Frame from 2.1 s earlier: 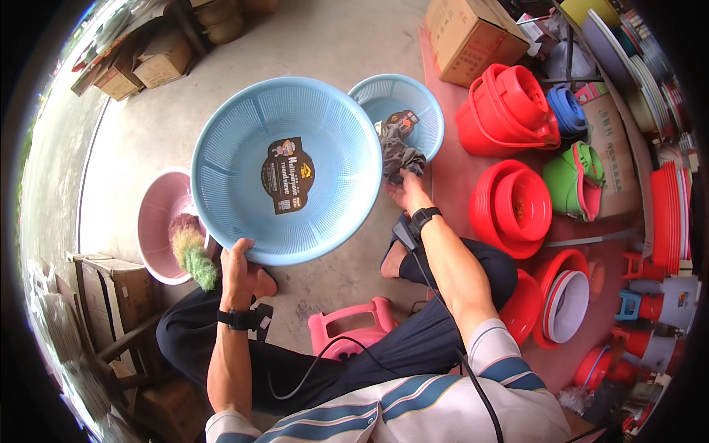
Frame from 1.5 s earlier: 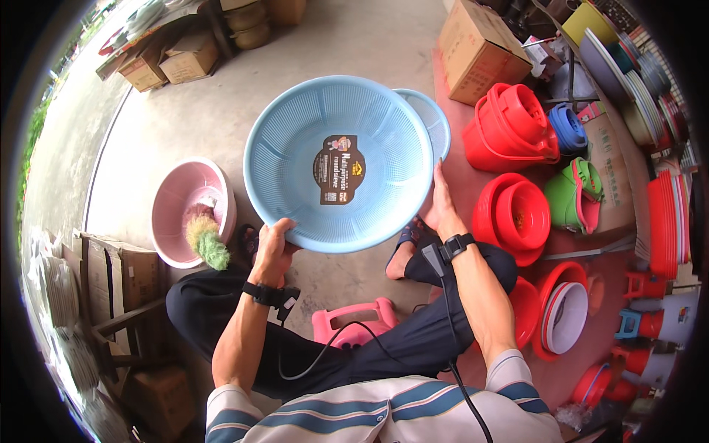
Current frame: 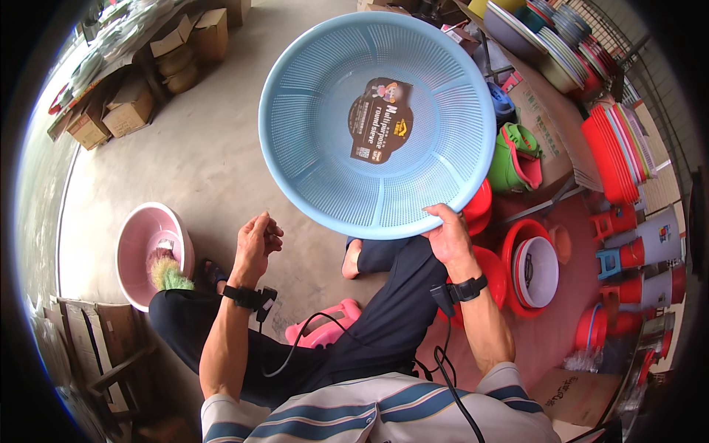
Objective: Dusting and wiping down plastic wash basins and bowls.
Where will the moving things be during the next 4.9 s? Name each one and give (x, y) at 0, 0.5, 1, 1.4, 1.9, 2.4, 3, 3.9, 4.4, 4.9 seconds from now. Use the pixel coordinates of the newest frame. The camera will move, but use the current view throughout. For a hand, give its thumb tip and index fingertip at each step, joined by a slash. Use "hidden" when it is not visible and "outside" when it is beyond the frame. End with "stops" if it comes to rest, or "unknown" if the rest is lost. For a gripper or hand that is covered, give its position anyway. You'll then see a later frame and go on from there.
large light blue sieve basin: (378, 125) (373, 131) (369, 126) (378, 130) (465, 222) (453, 254) (440, 250) stops
left hand: (265, 214)/(272, 228) (232, 215)/(237, 226) (219, 179)/(221, 187) (209, 166)/(212, 173) (226, 182)/(229, 187) (226, 189)/(230, 195) (227, 196)/(231, 201) (226, 198)/(229, 206) stops
right hand: (432, 208)/(429, 199) (446, 218)/(441, 206) (469, 192)/(464, 189) (466, 185)/(464, 189) (489, 292)/(489, 291) (455, 308)/(455, 307) (440, 305)/(441, 305) (437, 300)/(432, 302) (435, 304)/(435, 303) (458, 310)/(470, 317)

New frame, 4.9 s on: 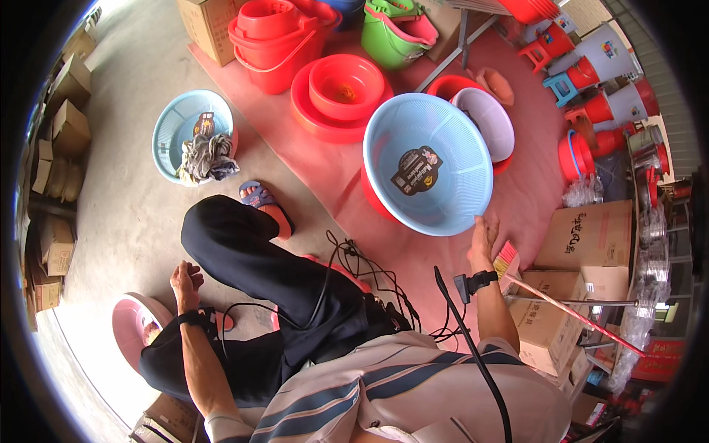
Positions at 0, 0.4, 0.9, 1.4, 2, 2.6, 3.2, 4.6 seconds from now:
large light blue sieve basin: (428, 165) (373, 157) stops
pink sieve basin: (143, 329) (143, 329) (143, 329) (143, 329) (143, 329) (145, 338) (142, 339) (156, 218)
multicolored feather duster: (158, 340) (158, 340) (158, 340) (158, 340) (167, 337) (170, 362) (164, 364) (161, 273)
left hand: (182, 261)/(190, 265) (188, 264)/(196, 266) (186, 289)/(194, 288) (161, 332)/(160, 341) (174, 337)/(178, 337) (178, 355)/(185, 361) (172, 358)/(177, 360) (186, 288)/(187, 284)
right hand: (477, 217)/(489, 217) (440, 161)/(440, 142) (378, 154)/(373, 142) (153, 190)/(149, 186) (174, 265)/(175, 266) (194, 254)/(192, 255) (203, 249)/(203, 248) (202, 208)/(202, 206)

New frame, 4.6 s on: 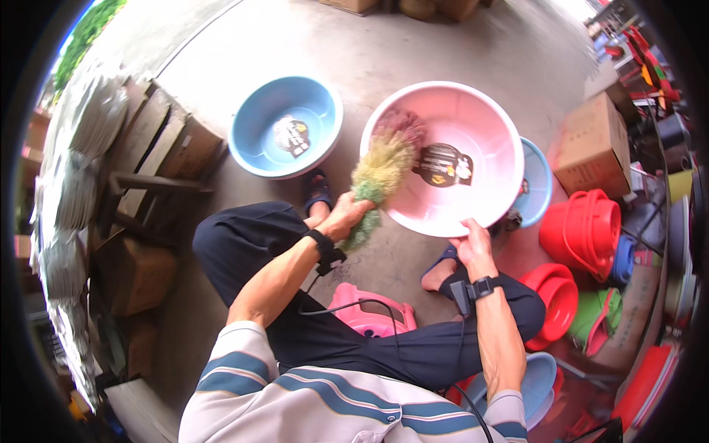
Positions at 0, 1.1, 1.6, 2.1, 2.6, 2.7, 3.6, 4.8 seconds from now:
pink sieve basin: (442, 159) (432, 169) (423, 160) (414, 160) (437, 156) (440, 156) (437, 153) (423, 166)
multicolored feather duster: (382, 168) (408, 143) (384, 180) (395, 187) (372, 192) (364, 184) (407, 205) (401, 208)
left hand: (374, 205)/(376, 203) (375, 179)/(381, 160) (355, 208)/(360, 194) (374, 224)/(378, 206) (347, 231)/(350, 212) (348, 227)/(348, 208) (373, 243)/(383, 226) (363, 231)/(374, 213)
right hand: (462, 220)/(459, 215) (466, 225)/(480, 204) (469, 212)/(488, 180) (467, 210)/(484, 181) (481, 206)/(503, 183) (483, 206)/(505, 184) (476, 215)/(485, 203) (471, 219)/(479, 200)

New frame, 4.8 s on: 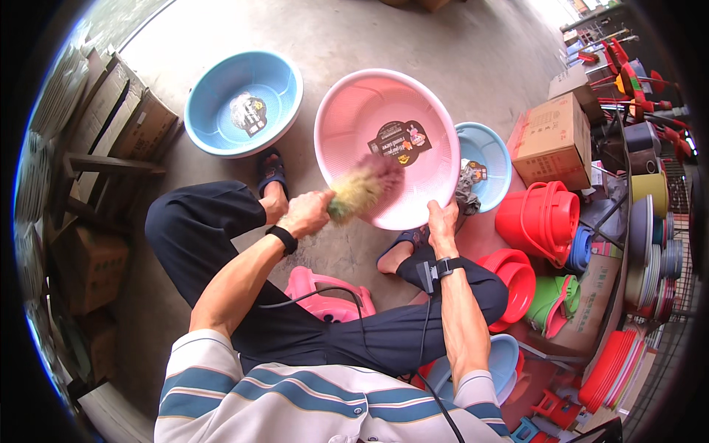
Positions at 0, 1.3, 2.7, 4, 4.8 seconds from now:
pink sieve basin: (387, 148) (368, 155) (385, 186) (387, 183) (378, 195)
multicolored feather duster: (361, 189) (274, 145) (379, 148) (362, 113) (369, 124)
left hand: (322, 213)/(333, 194) (290, 156)/(289, 160) (342, 191)/(343, 175) (319, 127)/(329, 121) (323, 136)/(341, 127)
right hand: (433, 203)/(441, 185) (422, 194)/(436, 164) (452, 194)/(442, 189) (451, 181)/(437, 176) (450, 181)/(433, 175)

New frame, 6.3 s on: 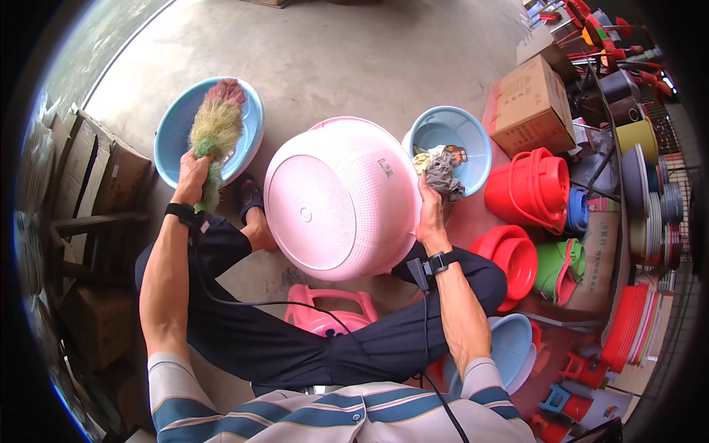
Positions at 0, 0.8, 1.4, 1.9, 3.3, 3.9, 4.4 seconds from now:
pink sieve basin: (343, 198) (347, 189) (358, 192) (357, 197) (371, 176) (363, 175) (355, 164)
multicolored feather duster: (216, 130) (217, 148) (219, 157) stops
left hand: (211, 154)/(215, 150) (241, 154)/(228, 143) (385, 233)/(405, 208) (371, 246)/(394, 224) (280, 215)/(277, 218) (295, 220)/(303, 232) (280, 203)/(297, 203)
right hand: (425, 177)/(406, 173) (431, 175)/(412, 167) (420, 171)/(400, 158) (416, 175)/(398, 159) (453, 178)/(434, 165) stops

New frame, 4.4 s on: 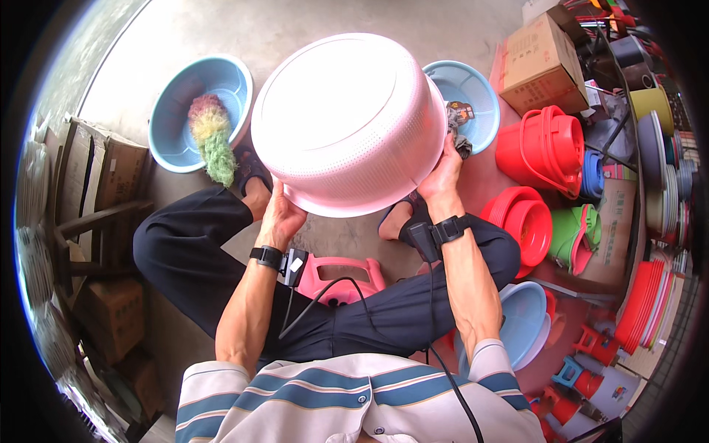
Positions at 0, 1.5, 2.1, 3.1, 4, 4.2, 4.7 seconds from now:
pink sieve basin: (349, 125) (313, 126) (342, 112) (359, 125) (356, 127) (353, 131) (358, 140)
gray cleaning rag: (459, 135) (471, 139) (458, 168) (477, 159) (478, 171) (471, 179) (469, 189)
left hand: (276, 173)/(294, 171) (235, 164)/(256, 157) (253, 153)/(276, 143) (255, 156)/(276, 147) (248, 155)/(267, 149) (260, 154)/(279, 152) (269, 161)/(287, 160)
right hand: (451, 133)/(429, 121) (480, 139)/(488, 138) (462, 153)/(454, 148) (454, 163)/(461, 149) (450, 173)/(454, 161) (459, 174)/(457, 168) (455, 186)/(453, 175)

